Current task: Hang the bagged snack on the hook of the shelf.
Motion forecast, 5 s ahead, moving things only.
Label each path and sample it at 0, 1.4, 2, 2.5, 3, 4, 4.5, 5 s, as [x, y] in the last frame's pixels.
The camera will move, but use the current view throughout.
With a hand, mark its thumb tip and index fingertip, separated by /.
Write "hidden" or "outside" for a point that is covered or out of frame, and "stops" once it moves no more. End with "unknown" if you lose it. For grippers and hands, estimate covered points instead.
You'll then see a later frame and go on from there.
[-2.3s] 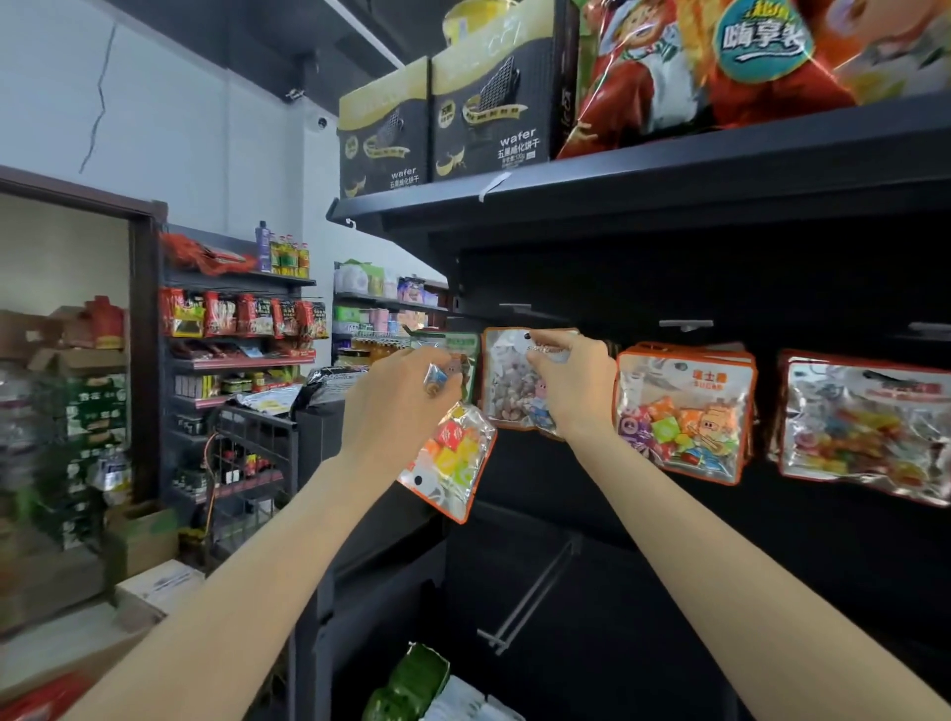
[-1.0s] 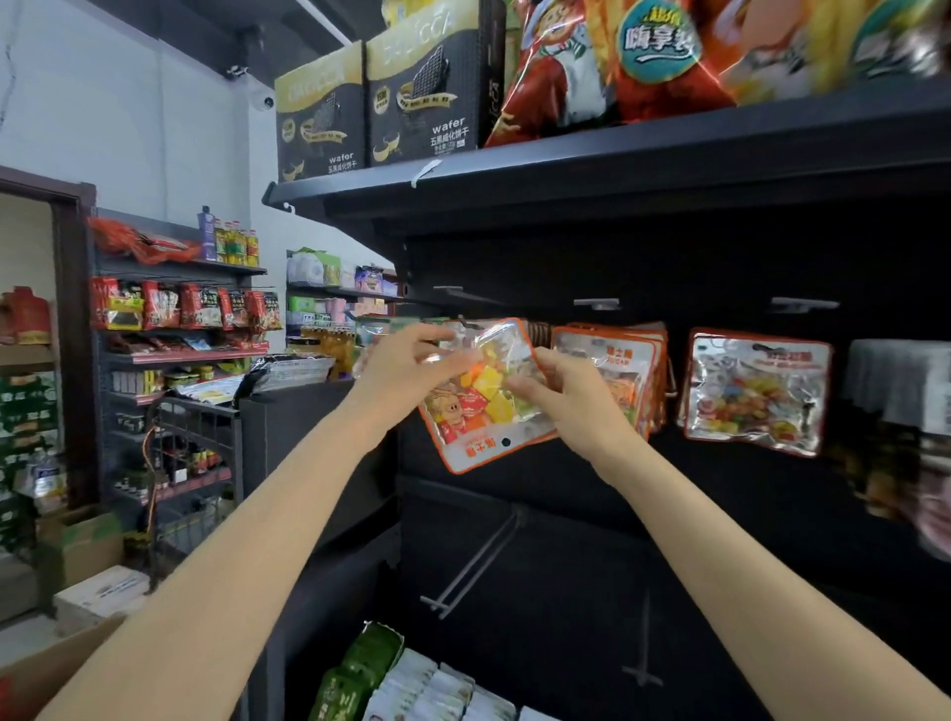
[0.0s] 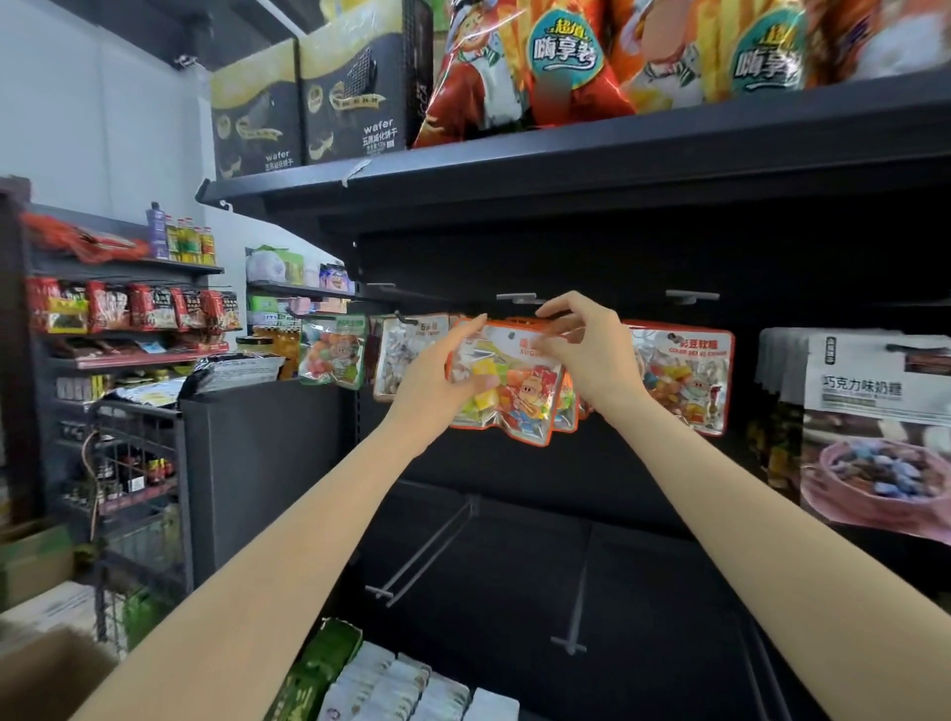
orange-edged gummy candy bag: [508, 381] [523, 376] [527, 365] stops
pink-edged pastel candy bag: hidden hidden hidden hidden outside outside [292, 517] [540, 431]
red-edged jelly bean bag: hidden hidden hidden hidden hidden [78, 624] [396, 445] [632, 420]
left hand: [501, 377]/[489, 313] [523, 374]/[499, 316] [233, 489]/[233, 478] outside outside outside [284, 432]/[282, 461] [481, 369]/[496, 393]
right hand: [534, 335]/[535, 312] [553, 381]/[553, 339] [272, 471]/[260, 459] outside outside [2, 612]/[38, 585] [355, 453]/[383, 444] [634, 413]/[629, 354]

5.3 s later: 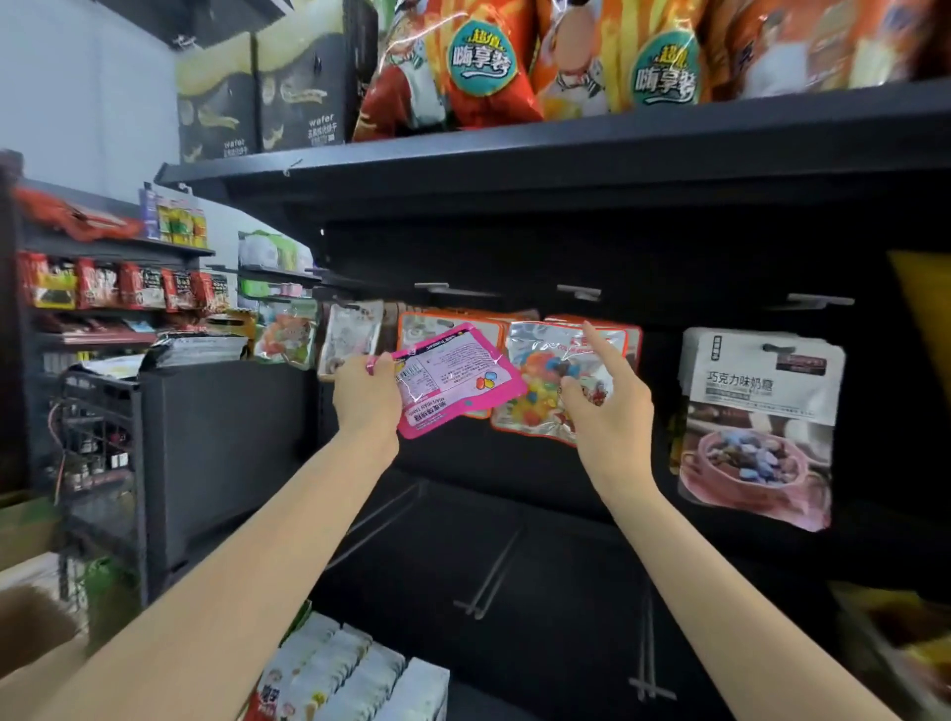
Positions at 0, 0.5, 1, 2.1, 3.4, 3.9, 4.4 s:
pink-edged pastel candy bag: [453, 379] [474, 374] [496, 369] [270, 352] [324, 346] [327, 340] [340, 341]
red-edged jelly bean bag: [550, 382] [571, 380] [585, 375] [585, 375] hidden hidden hidden
left hand: [380, 353]/[394, 368] [408, 352]/[421, 369] [478, 370]/[490, 379] [189, 322]/[204, 289] [232, 318]/[239, 289] [221, 318]/[227, 300] outside
right hand: [566, 375]/[586, 320] [585, 369]/[610, 315] [534, 358]/[548, 309] [215, 330]/[238, 289] [258, 320]/[270, 286] [238, 330]/[239, 320] outside

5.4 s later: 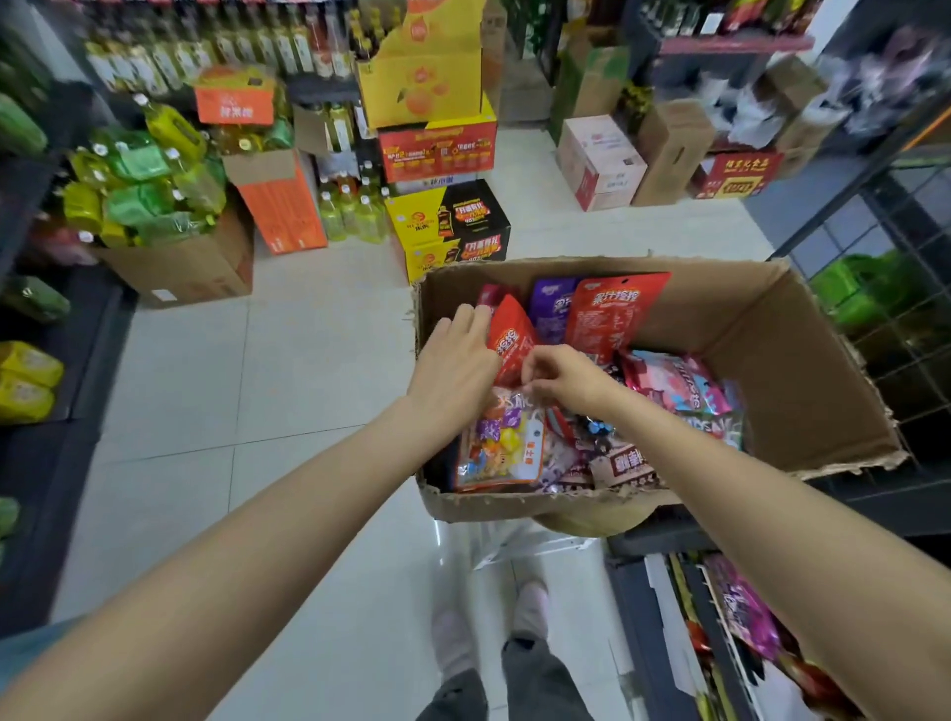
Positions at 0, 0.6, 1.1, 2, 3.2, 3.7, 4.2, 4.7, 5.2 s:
orange-edged Mosaic candy bag: [501, 442] [484, 421] [531, 312] hidden hidden hidden hidden hidden hidden
pink-edged pastel candy bag: hidden [527, 447] [614, 345] hidden hidden hidden hidden hidden hidden
left hand: [496, 381]/[480, 355] [480, 382]/[480, 345] [504, 302]/[529, 297] unknown
right hand: [529, 390]/[528, 386] [540, 442]/[550, 433] [658, 317]/[658, 324] unknown

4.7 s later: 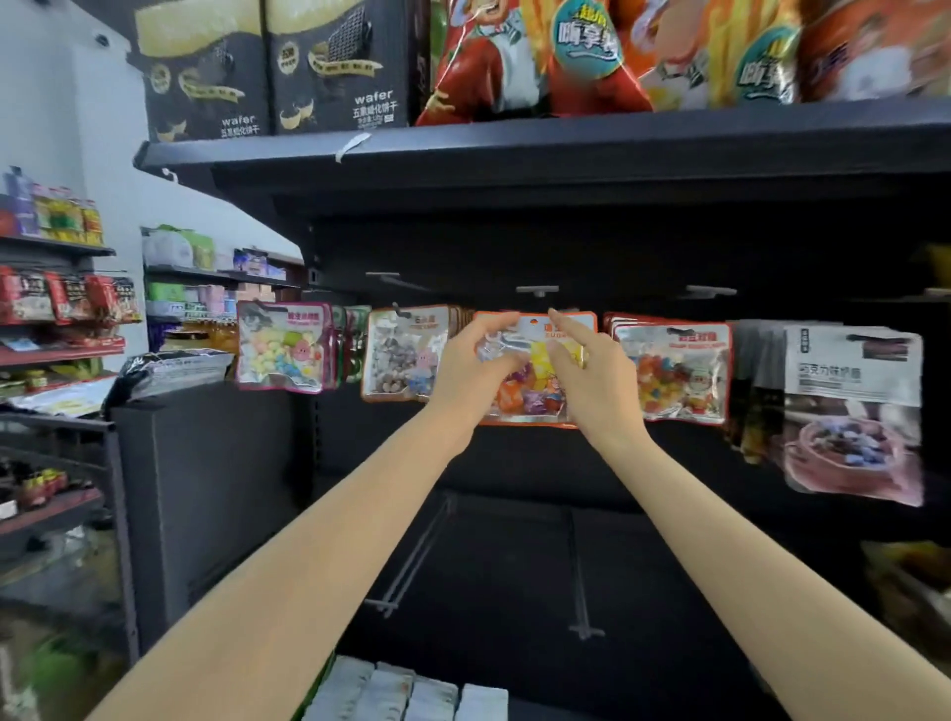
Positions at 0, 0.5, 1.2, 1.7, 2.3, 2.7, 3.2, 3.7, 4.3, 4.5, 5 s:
left hand: [527, 347]/[526, 309] [535, 357]/[527, 312] [522, 359]/[514, 313] [499, 358]/[502, 331] [32, 627]/[50, 611] outside outside outside outside outside outside
right hand: [555, 337]/[554, 301] [560, 349]/[557, 311] [552, 372]/[559, 326] [539, 365]/[530, 348] [81, 609]/[62, 604] outside outside outside outside outside outside

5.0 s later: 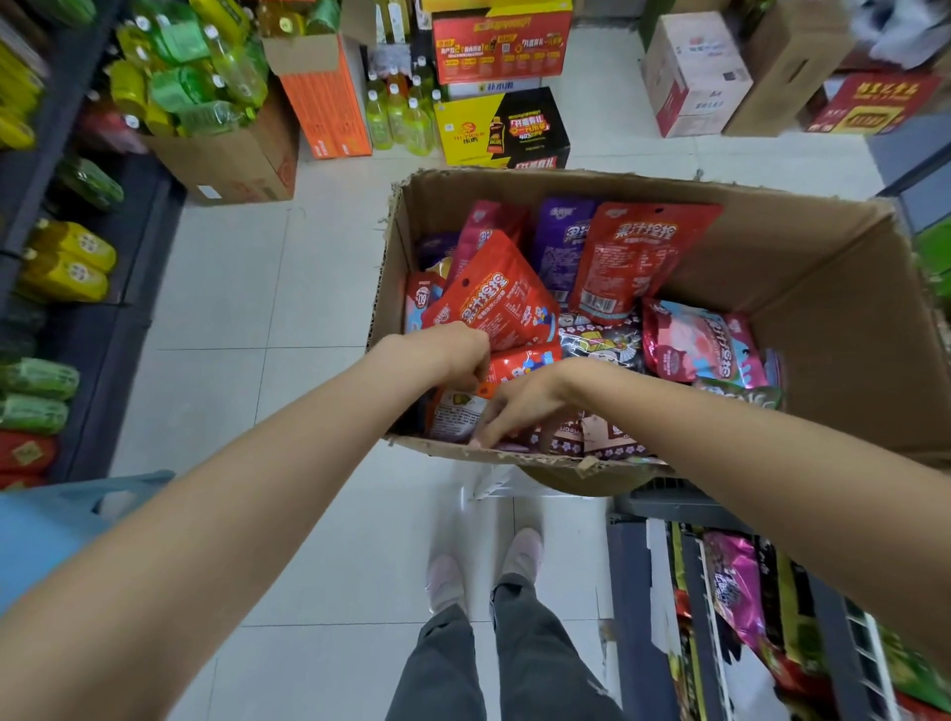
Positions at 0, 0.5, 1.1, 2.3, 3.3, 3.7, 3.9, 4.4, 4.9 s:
pink-edged pastel candy bag: hidden [490, 422] [535, 376] hidden hidden hidden hidden hidden hidden
orange-edged gummy candy bag: [458, 412] [449, 398] [472, 375] hidden hidden hidden hidden hidden hidden
left hand: [476, 383]/[480, 381] [479, 372]/[478, 373] [526, 313]/[515, 322] unknown
right hand: [477, 452]/[480, 455] [492, 406]/[492, 419] [538, 347]/[539, 324] unknown

